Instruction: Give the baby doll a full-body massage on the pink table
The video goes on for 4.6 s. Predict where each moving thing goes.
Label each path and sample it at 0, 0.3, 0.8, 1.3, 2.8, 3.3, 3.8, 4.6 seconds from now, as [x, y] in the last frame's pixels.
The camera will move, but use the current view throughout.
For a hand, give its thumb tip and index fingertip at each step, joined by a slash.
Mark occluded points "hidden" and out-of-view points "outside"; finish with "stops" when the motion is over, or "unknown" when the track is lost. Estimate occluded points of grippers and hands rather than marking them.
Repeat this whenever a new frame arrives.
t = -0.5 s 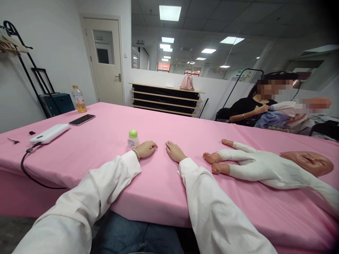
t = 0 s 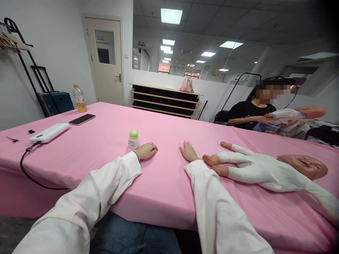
baby doll in white bodysuit: [268, 171] [280, 171] [295, 175] [295, 175] [295, 175] [295, 175] [295, 175] hidden
right hand: [180, 147]/[184, 141] [218, 151]/[222, 148] [194, 154]/[193, 151] [195, 155]/[195, 150] unknown

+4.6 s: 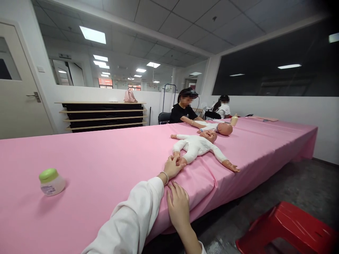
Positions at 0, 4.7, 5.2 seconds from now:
baby doll in white bodysuit: hidden [106, 145] [111, 151]

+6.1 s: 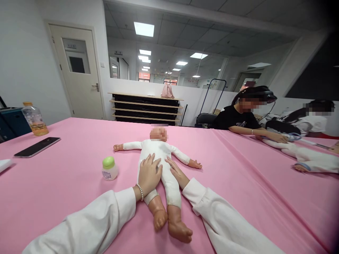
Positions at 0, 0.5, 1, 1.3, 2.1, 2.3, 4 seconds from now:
small bottle with green cap: [110, 169] [110, 169] [110, 169] [110, 169] [110, 163] [118, 155] [124, 173]
left hand: [160, 165]/[160, 159] [149, 167]/[154, 162] [145, 165]/[149, 161] [133, 161]/[137, 152] [120, 159]/[103, 157] [127, 156]/[112, 150] [147, 170]/[146, 154]
right hand: [169, 168]/[164, 160] [166, 168]/[164, 161] [168, 164]/[165, 165] [171, 165]/[169, 160] [171, 161]/[155, 165] [172, 161]/[152, 167] [171, 162]/[155, 163]

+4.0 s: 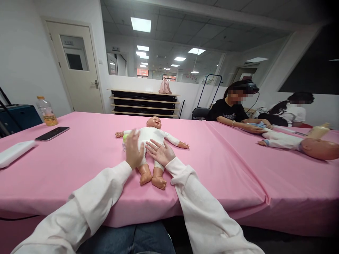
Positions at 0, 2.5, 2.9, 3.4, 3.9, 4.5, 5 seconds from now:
left hand: [143, 143]/[142, 132] [175, 161]/[179, 149] [176, 165]/[182, 153] unknown

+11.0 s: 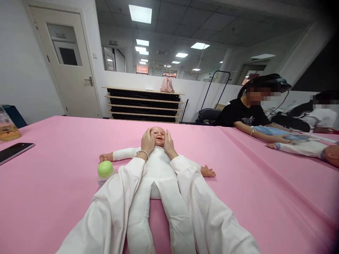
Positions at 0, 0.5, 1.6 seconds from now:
left hand: [151, 132]/[153, 128] [161, 143]/[154, 129] [160, 144]/[154, 129]
right hand: [165, 132]/[166, 129] [159, 143]/[165, 131] [160, 140]/[164, 131]

